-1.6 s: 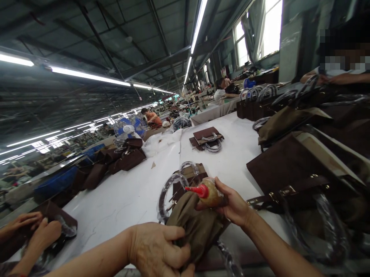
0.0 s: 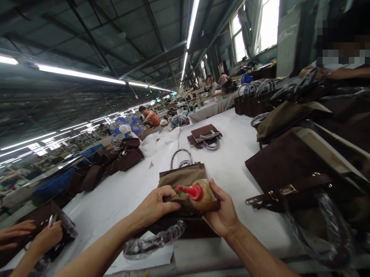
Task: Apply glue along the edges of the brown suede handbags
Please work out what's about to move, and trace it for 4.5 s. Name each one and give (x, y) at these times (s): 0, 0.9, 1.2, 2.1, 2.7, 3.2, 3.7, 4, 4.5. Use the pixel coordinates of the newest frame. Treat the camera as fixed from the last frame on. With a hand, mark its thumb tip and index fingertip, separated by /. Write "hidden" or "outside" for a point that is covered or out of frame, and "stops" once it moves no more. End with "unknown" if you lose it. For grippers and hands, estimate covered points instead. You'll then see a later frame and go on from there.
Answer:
glue bottle with red nozzle: (200, 195) (208, 211) (203, 213) (247, 224) (263, 242) (285, 271) outside (276, 267) (264, 256)
brown suede handbag with olive lining: (182, 206) (177, 214) (171, 218) (170, 219) (170, 220) (156, 229) (181, 260) (182, 263) (181, 263)
left hand: (180, 204)/(174, 206) (165, 198)/(163, 200) (182, 199)/(177, 187) unknown
right hand: (208, 176)/(198, 180) (201, 182)/(184, 187) (196, 184)/(179, 189) (241, 208)/(234, 206) (254, 220)/(244, 217) (277, 245)/(269, 241) (300, 272)/(304, 263) (280, 265)/(284, 260) (265, 251)/(267, 253)

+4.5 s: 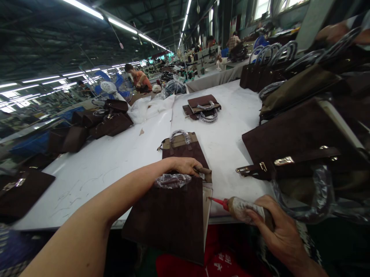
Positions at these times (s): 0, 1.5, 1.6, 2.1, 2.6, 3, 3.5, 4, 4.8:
glue bottle with red nozzle: (247, 212) (245, 209) (247, 205) (248, 208) (247, 209) (247, 221) (245, 222) (261, 235) (247, 202)
brown suede handbag with olive lining: (169, 214) (168, 212) (169, 212) (169, 212) (168, 212) (170, 211) (169, 211) (165, 203) (181, 186)
left hand: (199, 180)/(205, 176) (199, 179)/(205, 176) (199, 179)/(205, 177) (198, 179)/(205, 176) (198, 179)/(205, 176) (198, 179)/(205, 177) (199, 179)/(206, 176) (188, 166)/(193, 165) (183, 158)/(191, 157)
right hand: (248, 208)/(250, 210) (250, 205)/(252, 208) (250, 202)/(253, 205) (252, 204)/(254, 206) (251, 203)/(254, 206) (248, 212)/(251, 216) (247, 218)/(249, 220) (264, 227)/(266, 226) (251, 198)/(253, 198)

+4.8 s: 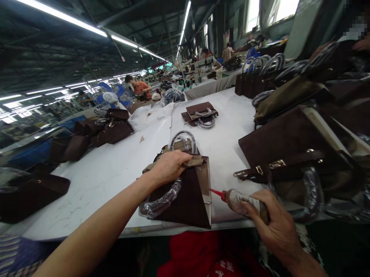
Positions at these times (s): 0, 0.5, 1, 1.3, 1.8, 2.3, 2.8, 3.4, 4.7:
glue bottle with red nozzle: (243, 205) (241, 191) (237, 200) (237, 202) (237, 198) (239, 202) (240, 205) (243, 208) (245, 215)
left hand: (182, 164)/(190, 163) (180, 163)/(188, 161) (179, 165)/(188, 163) (181, 165)/(188, 164) (184, 166)/(190, 166) (185, 171)/(191, 172) (188, 174)/(193, 176) (187, 176)/(193, 177) (188, 183)/(195, 182)
right hand: (247, 201)/(248, 201) (243, 190)/(245, 190) (238, 193)/(240, 195) (238, 195)/(240, 197) (240, 197)/(242, 199) (239, 194)/(243, 198) (242, 197)/(245, 201) (244, 201)/(247, 205) (246, 208)/(249, 211)

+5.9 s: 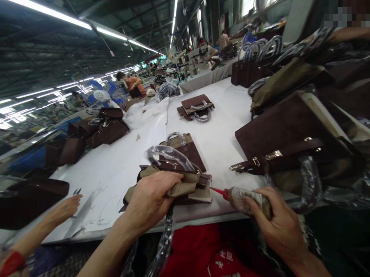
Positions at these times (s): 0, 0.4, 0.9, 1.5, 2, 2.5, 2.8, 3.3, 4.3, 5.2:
glue bottle with red nozzle: (246, 202) (239, 196) (237, 188) (238, 196) (240, 212) (241, 217) (239, 218) (244, 219) (241, 222) (244, 234)
brown suede handbag with olive lining: (171, 186) (170, 188) (170, 187) (174, 192) (174, 198) (174, 202) (172, 204) (172, 206) stops
left hand: (172, 185)/(183, 184) (170, 187)/(182, 187) (172, 189)/(181, 188) (163, 198)/(174, 199) (159, 209)/(169, 207) (159, 216)/(167, 213) (156, 223)/(166, 217) (157, 230)/(166, 220) (157, 238)/(167, 225) (159, 235)/(169, 224)
right hand: (248, 196)/(251, 194) (238, 185)/(242, 189) (239, 182)/(242, 185) (240, 189)/(244, 194) (240, 201)/(242, 207) (243, 210)/(244, 212) (241, 211)/(242, 215) (243, 209)/(244, 211) (242, 211)/(247, 219) (243, 215)/(244, 219)

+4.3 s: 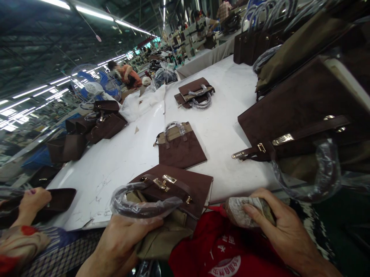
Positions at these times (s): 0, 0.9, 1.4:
glue bottle with red nozzle: (246, 212) (248, 225) (249, 226)
right hand: (247, 201)/(252, 210) (247, 206)/(248, 209) (250, 211)/(251, 216)

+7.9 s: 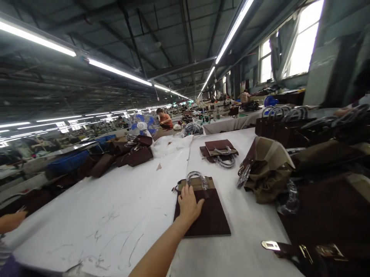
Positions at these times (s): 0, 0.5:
flat brown suede handbag with olive trim: (201, 208) (202, 216)
left hand: (202, 201)/(193, 190) (184, 186)/(184, 189)

